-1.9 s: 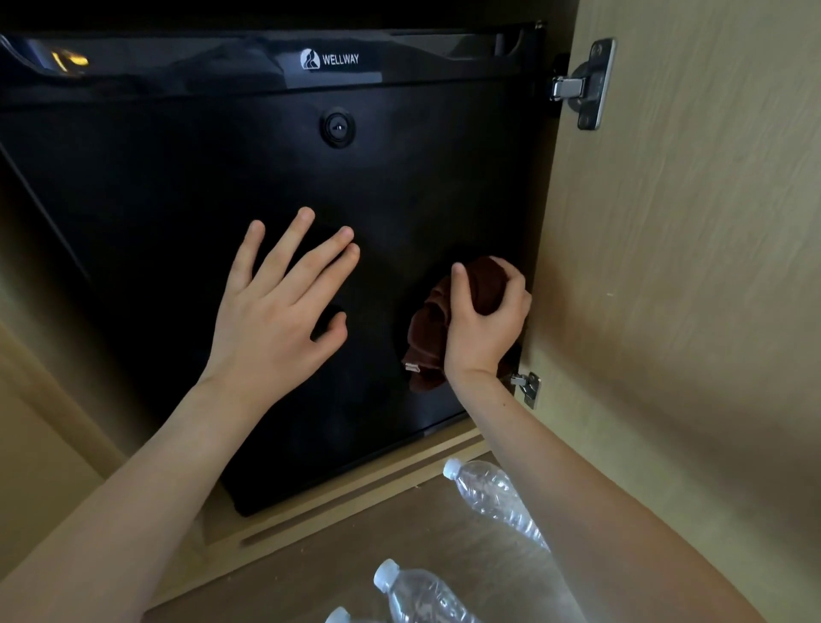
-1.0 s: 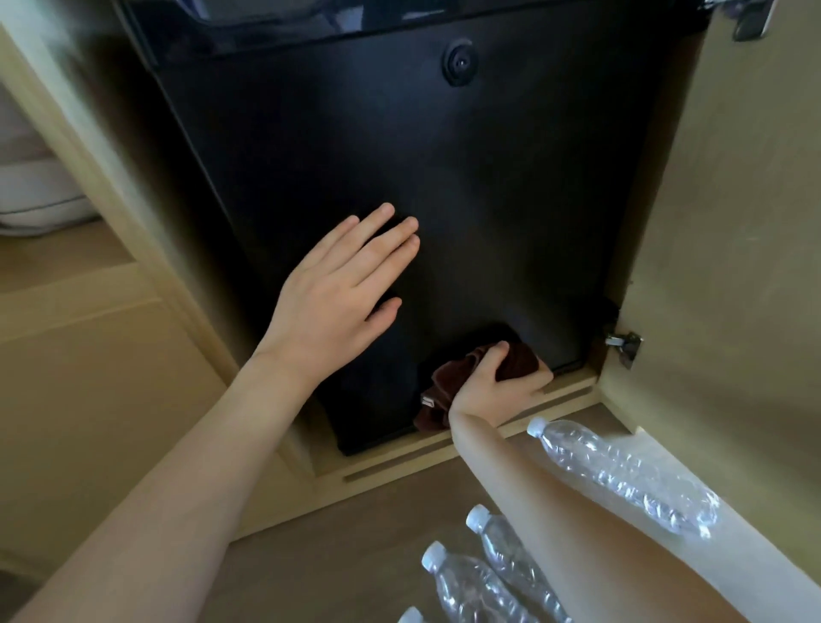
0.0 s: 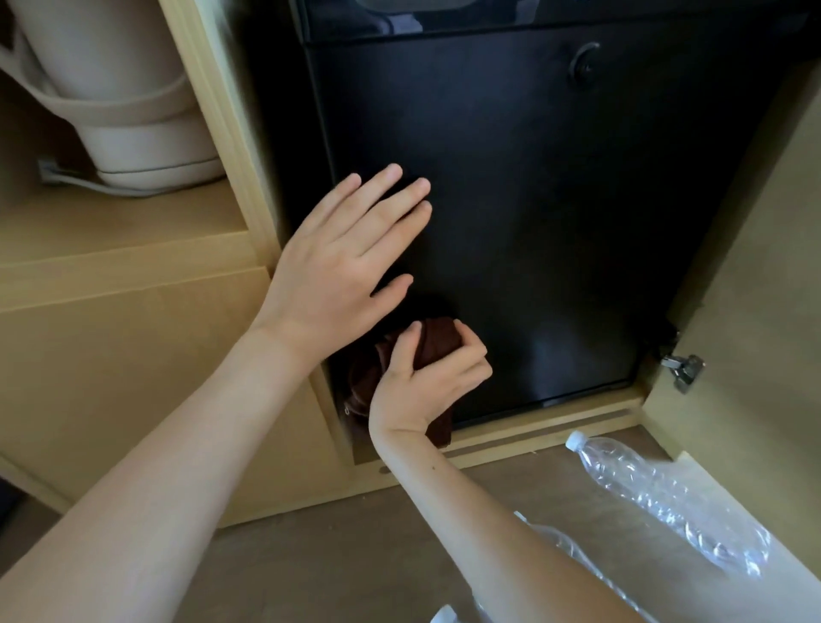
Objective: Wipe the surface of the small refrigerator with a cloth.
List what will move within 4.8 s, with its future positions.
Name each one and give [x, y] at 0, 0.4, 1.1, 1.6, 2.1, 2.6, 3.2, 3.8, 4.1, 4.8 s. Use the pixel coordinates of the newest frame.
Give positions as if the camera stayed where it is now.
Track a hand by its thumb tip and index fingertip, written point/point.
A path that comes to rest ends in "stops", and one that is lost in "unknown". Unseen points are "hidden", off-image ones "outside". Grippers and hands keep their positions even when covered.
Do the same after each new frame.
dark brown cloth: [403, 378] [428, 374] [541, 353] [590, 356] [484, 386] [443, 418] [566, 369] [618, 241] [548, 331] [508, 445]
left hand: [401, 257]/[413, 191] [416, 256]/[432, 191] [452, 251]/[467, 181] [481, 258]/[499, 188] [461, 284]/[487, 218] [432, 318]/[467, 257] [439, 319]/[465, 263] [495, 245]/[516, 173] [474, 261]/[492, 194] [438, 430]/[428, 404]
right hand: [415, 323]/[451, 324] [437, 313]/[470, 316] [552, 307]/[581, 303] [594, 317]/[624, 317] [505, 342]/[526, 346] [455, 384]/[487, 383] [606, 322]/[626, 331] [645, 170]/[674, 171] [509, 297]/[538, 276] [495, 407]/[512, 377]

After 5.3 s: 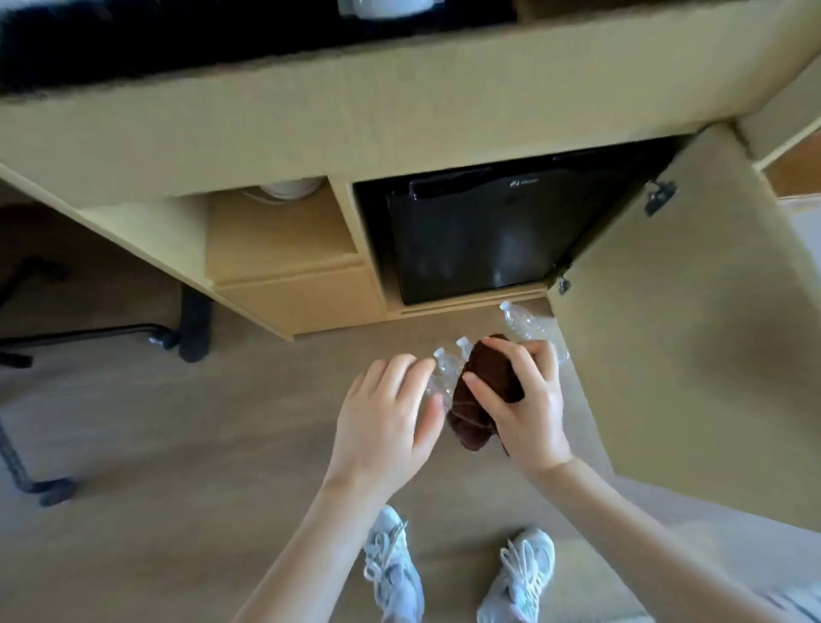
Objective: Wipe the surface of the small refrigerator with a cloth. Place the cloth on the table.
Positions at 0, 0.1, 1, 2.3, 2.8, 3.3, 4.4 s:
dark brown cloth: [485, 390] [511, 412] hidden outside outside outside outside
left hand: [428, 392]/[422, 368] [425, 415]/[418, 378] unknown
right hand: [468, 376]/[482, 344] [488, 390]/[508, 343] unknown

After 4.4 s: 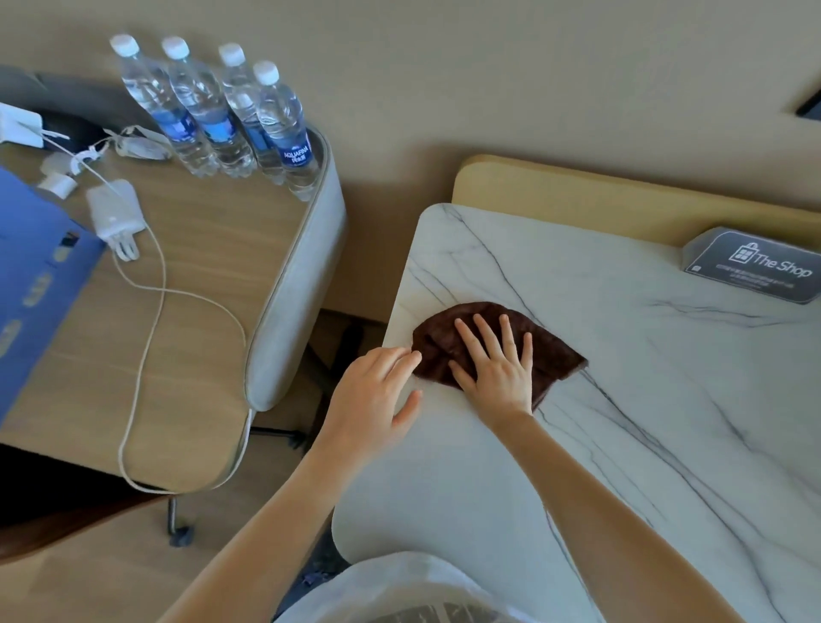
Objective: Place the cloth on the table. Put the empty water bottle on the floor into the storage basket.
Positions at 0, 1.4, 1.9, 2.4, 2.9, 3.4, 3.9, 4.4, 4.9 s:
dark brown cloth: [493, 352] [487, 264] stops
left hand: [417, 386]/[416, 358] [386, 480]/[392, 440] [369, 589]/[383, 523] outside outside outside outside outside outside
right hand: [453, 362]/[464, 320] [437, 497]/[460, 463] [452, 599]/[483, 548] outside outside outside outside outside outside

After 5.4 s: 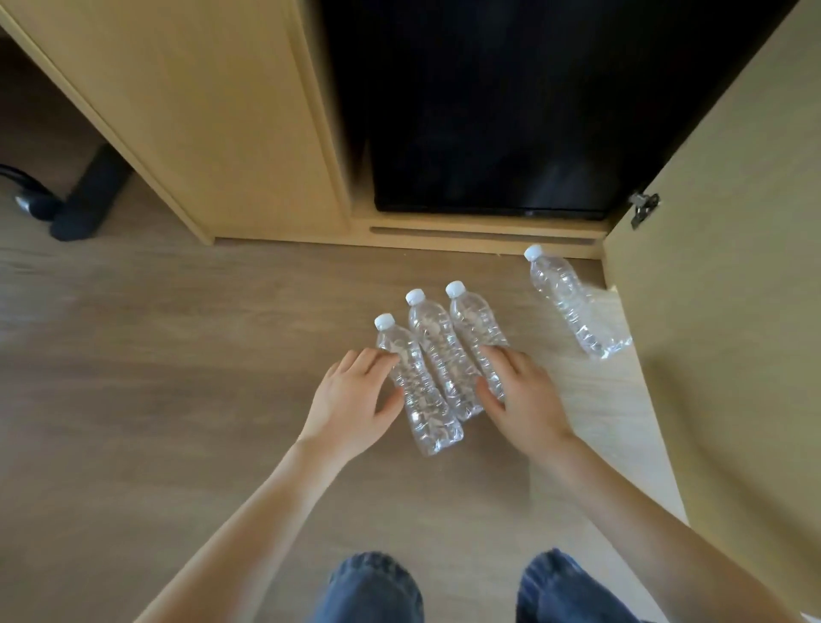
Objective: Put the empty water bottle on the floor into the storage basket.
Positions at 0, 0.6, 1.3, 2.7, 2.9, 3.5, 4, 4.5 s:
empty clear plastic bottle: [419, 385] [413, 385] [397, 386] hidden hidden hidden hidden hidden
empty clear plastic bottle: [444, 355] [438, 352] [436, 371] hidden hidden hidden hidden hidden
left hand: [394, 389]/[396, 362] [426, 380]/[391, 394] [410, 395]/[386, 412] unknown
right hand: [482, 386]/[484, 355] [437, 379]/[447, 348] [414, 397]/[453, 384] unknown

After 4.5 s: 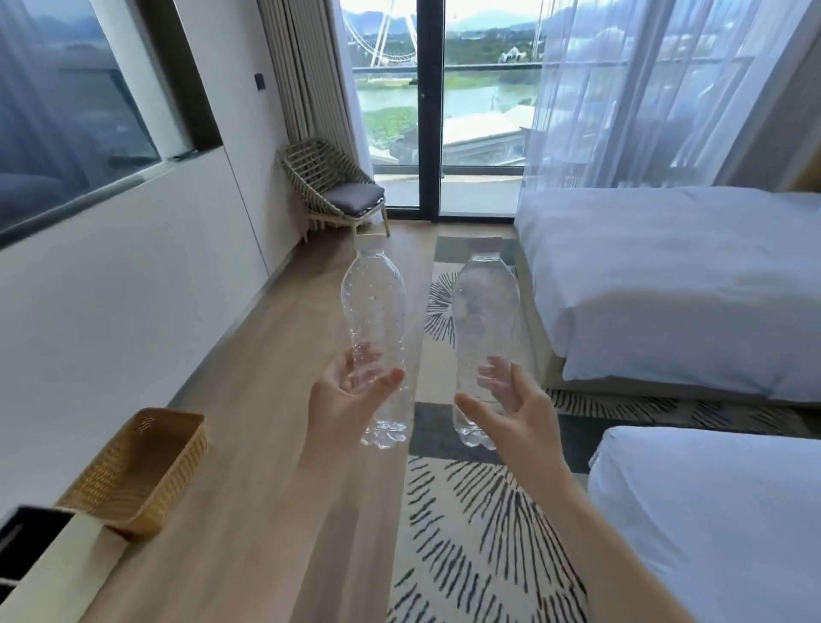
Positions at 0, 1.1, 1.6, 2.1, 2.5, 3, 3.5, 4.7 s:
empty clear plastic bottle: [376, 342] [264, 178] [148, 228] [18, 273] outside [13, 378] [101, 476] [134, 497]
empty clear plastic bottle: [485, 343] [301, 166] [171, 203] [58, 249] [28, 288] [39, 358] [108, 455] [146, 483]
left hand: [404, 374]/[381, 349] [281, 186]/[265, 187] [168, 235]/[149, 238] [45, 276]/[21, 286] [27, 304]/[3, 302] [33, 371]/[15, 390] [112, 469]/[101, 483] [142, 492]/[131, 509]
right hand: [454, 399]/[482, 356] [302, 191]/[304, 177] [190, 222]/[185, 214] [77, 261]/[74, 256] [49, 293]/[44, 291] [54, 362]/[46, 356] [112, 460]/[114, 458] [144, 487]/[146, 475]

